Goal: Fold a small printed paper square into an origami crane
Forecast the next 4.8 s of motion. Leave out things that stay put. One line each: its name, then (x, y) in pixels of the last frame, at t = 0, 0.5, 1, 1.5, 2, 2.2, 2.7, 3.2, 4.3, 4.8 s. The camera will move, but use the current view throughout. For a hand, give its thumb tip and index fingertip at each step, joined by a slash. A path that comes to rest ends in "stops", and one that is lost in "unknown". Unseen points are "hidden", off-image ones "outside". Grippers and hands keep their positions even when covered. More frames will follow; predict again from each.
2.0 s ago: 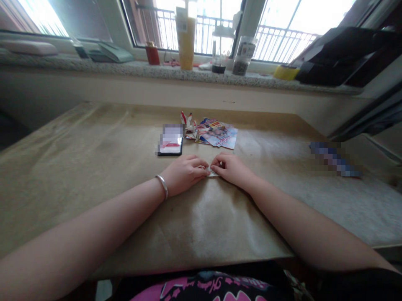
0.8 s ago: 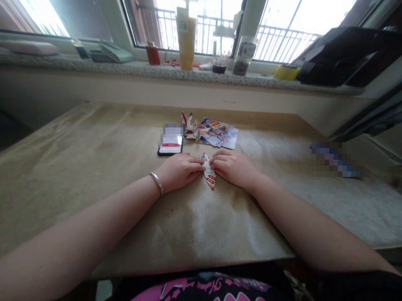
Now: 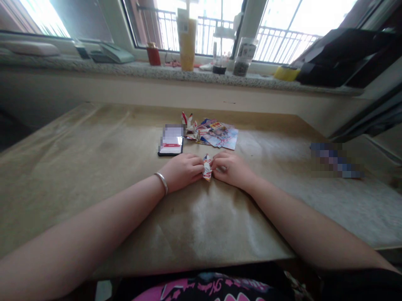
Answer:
right hand: (214, 170)/(213, 172) (212, 173)/(211, 172) (211, 169)/(212, 172) (210, 166)/(214, 170) (211, 165)/(214, 169) (211, 166)/(215, 167) (209, 167)/(208, 164) (209, 167)/(207, 163) (209, 169)/(210, 170) (210, 173)/(210, 172)

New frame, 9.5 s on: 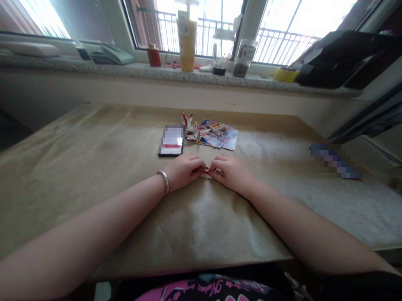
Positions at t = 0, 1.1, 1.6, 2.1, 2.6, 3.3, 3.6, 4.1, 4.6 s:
right hand: (210, 172)/(212, 174) (213, 174)/(213, 173) (215, 169)/(213, 170) (210, 172)/(210, 170) (211, 170)/(212, 171) (210, 167)/(208, 165) (212, 167)/(210, 168) (213, 169)/(211, 170) (215, 166)/(212, 167)

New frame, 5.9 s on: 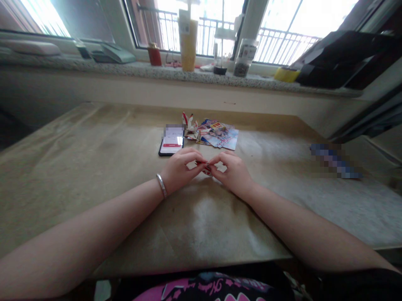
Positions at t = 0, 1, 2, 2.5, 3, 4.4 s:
left hand: (207, 165)/(206, 165) (207, 164)/(205, 160) (210, 173)/(207, 174) (210, 169)/(204, 174) (210, 169)/(205, 172) (211, 169)/(208, 170)

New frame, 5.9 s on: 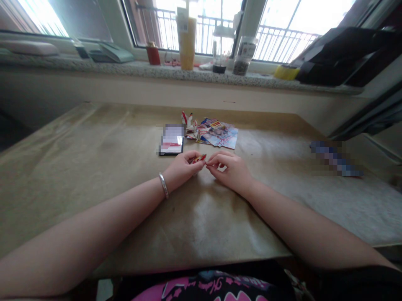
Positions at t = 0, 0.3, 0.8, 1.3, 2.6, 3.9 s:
left hand: (207, 164)/(204, 164) (206, 165)/(204, 165) (207, 165)/(205, 165) (207, 162)/(202, 165) (207, 166)/(207, 167) (203, 158)/(201, 156)
right hand: (209, 167)/(209, 169) (209, 168)/(208, 170) (205, 166)/(208, 168) (205, 168)/(208, 168) (209, 164)/(214, 167) (213, 160)/(215, 163)

